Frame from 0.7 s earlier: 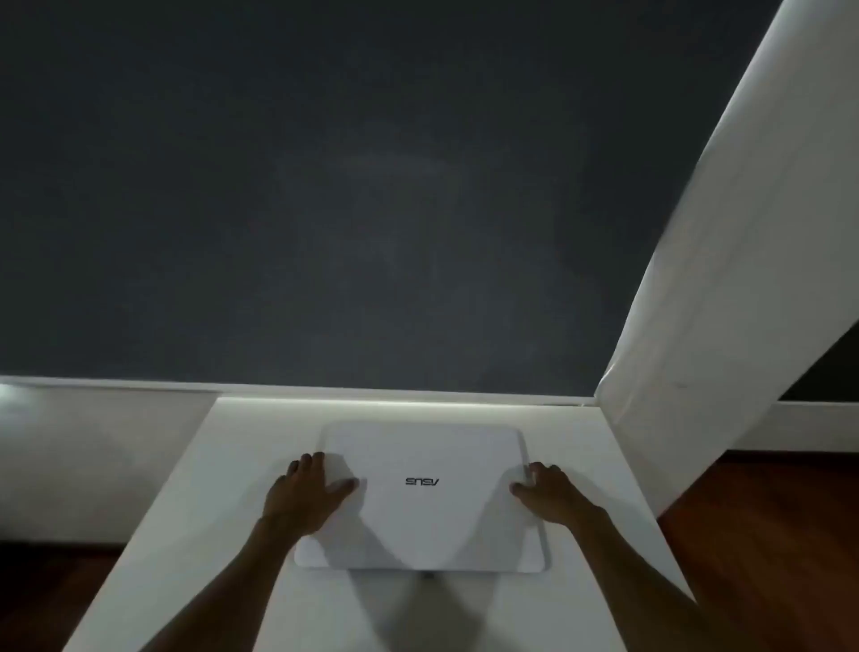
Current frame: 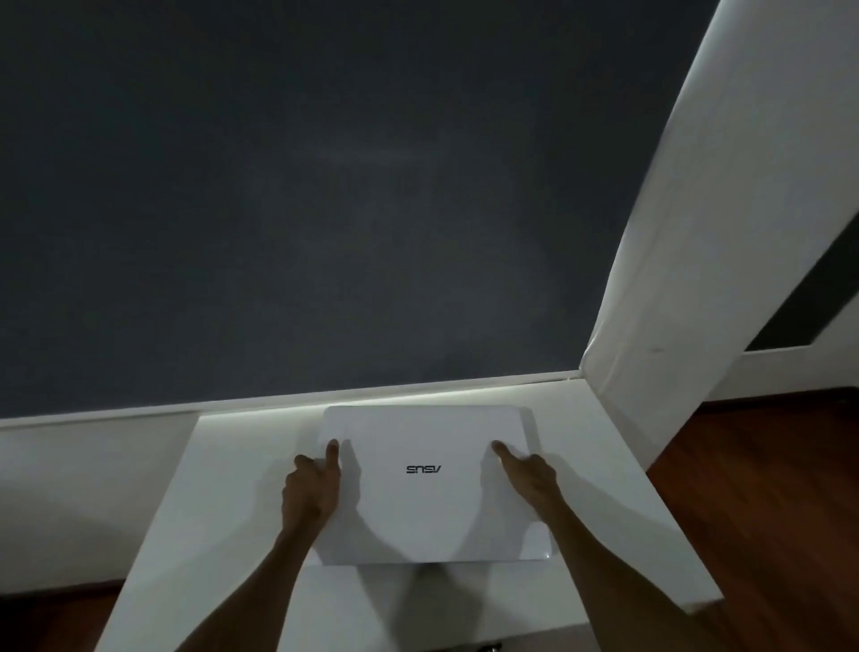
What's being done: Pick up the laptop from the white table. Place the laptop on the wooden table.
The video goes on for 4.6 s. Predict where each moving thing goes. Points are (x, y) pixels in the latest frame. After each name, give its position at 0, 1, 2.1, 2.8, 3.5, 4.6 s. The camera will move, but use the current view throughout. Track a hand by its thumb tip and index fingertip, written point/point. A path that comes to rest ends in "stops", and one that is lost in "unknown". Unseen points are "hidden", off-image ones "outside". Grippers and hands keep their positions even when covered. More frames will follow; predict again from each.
white ASUS laptop: (425, 479) outside outside outside outside outside
left hand: (334, 442)/(312, 465) outside outside outside outside outside
right hand: (494, 439)/(520, 468) outside unknown

